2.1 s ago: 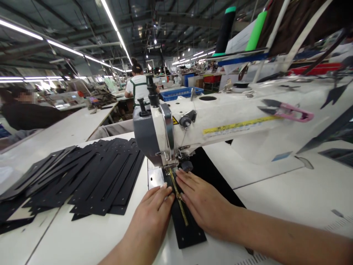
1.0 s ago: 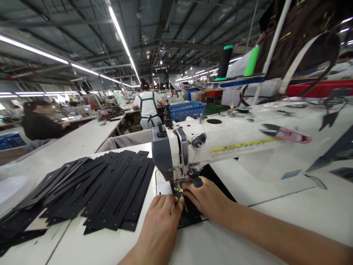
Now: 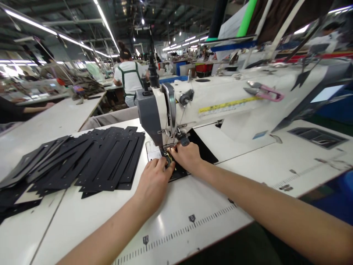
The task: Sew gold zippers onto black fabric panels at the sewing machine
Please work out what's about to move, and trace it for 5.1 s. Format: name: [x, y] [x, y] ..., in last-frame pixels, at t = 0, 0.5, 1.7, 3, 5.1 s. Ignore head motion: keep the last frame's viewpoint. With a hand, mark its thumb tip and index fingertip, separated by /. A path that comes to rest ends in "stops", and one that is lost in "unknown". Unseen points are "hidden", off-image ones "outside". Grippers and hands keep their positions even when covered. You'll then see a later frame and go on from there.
black fabric panel with gold zipper and slotted trim: [190, 155] [190, 152] [184, 146] [184, 144] [204, 169]
left hand: [165, 174]/[174, 164] [166, 175]/[173, 172] [165, 163]/[170, 164] [164, 159]/[167, 162] [170, 170]/[175, 169]

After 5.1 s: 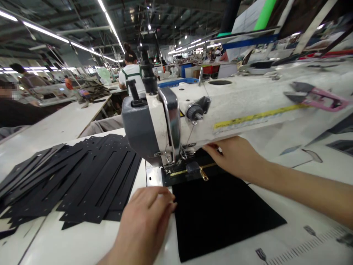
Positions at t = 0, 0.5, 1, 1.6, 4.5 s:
black fabric panel with gold zipper and slotted trim: [218, 202] [206, 197] [207, 195] [206, 194] hidden
left hand: [172, 200]/[178, 197] [170, 188]/[173, 186] [170, 183]/[172, 183] [168, 180]/[169, 181] unknown
right hand: [199, 147]/[202, 151] [182, 180]/[176, 175] [181, 177]/[176, 176] [179, 175]/[173, 176] unknown

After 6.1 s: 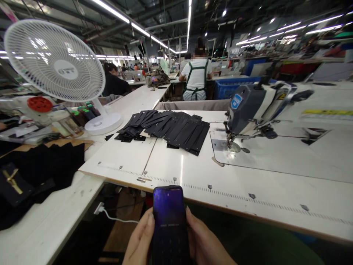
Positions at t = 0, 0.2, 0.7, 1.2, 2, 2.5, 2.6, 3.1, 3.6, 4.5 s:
black smartphone: [170, 227] [169, 234] [171, 239] [168, 238] [168, 231] [168, 231] [167, 230] [163, 233] [170, 238] [165, 234]
left hand: [154, 215]/[161, 205] [157, 210]/[165, 203] [155, 211]/[161, 201] [156, 212]/[161, 202] [155, 208]/[157, 196] [153, 208]/[160, 197] [154, 207]/[159, 196] [151, 209]/[157, 198] [160, 214]/[163, 202] [151, 208]/[158, 198]
right hand: [186, 207]/[166, 209] [184, 208]/[163, 214] [164, 244]/[167, 223] [165, 250]/[165, 224] [172, 237]/[166, 224] [185, 235]/[183, 208] [184, 242]/[183, 212] outside/[173, 228] [171, 235]/[174, 196] [174, 264]/[172, 222]

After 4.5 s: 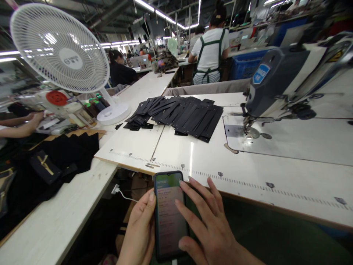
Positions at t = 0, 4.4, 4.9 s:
black smartphone: [171, 215] [86, 190] hidden
left hand: [157, 191]/[165, 183] [226, 168]/[230, 145] unknown

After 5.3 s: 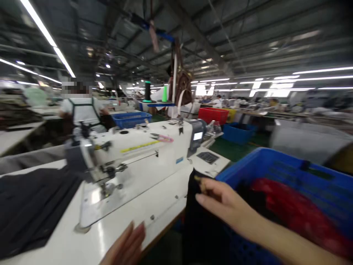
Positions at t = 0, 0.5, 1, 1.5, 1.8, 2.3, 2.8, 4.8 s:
black fabric panel with gold zipper: [203, 221] outside outside outside outside outside outside hidden
right hand: [195, 196]/[204, 206] outside outside outside [125, 245]/[130, 252] outside outside unknown

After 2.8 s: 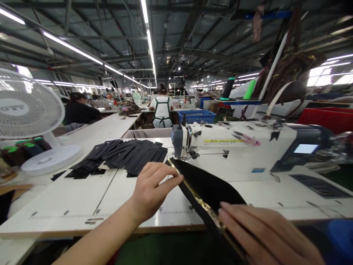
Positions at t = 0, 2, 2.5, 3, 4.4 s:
black fabric panel with gold zipper: [212, 202] hidden hidden hidden [203, 192]
black slotted trim strip: hidden [148, 164] [168, 190] [173, 204] [145, 171]
left hand: [171, 181]/[182, 180] [136, 171]/[135, 167] [176, 229]/[172, 213] [172, 236]/[172, 196] [165, 172]/[165, 166]

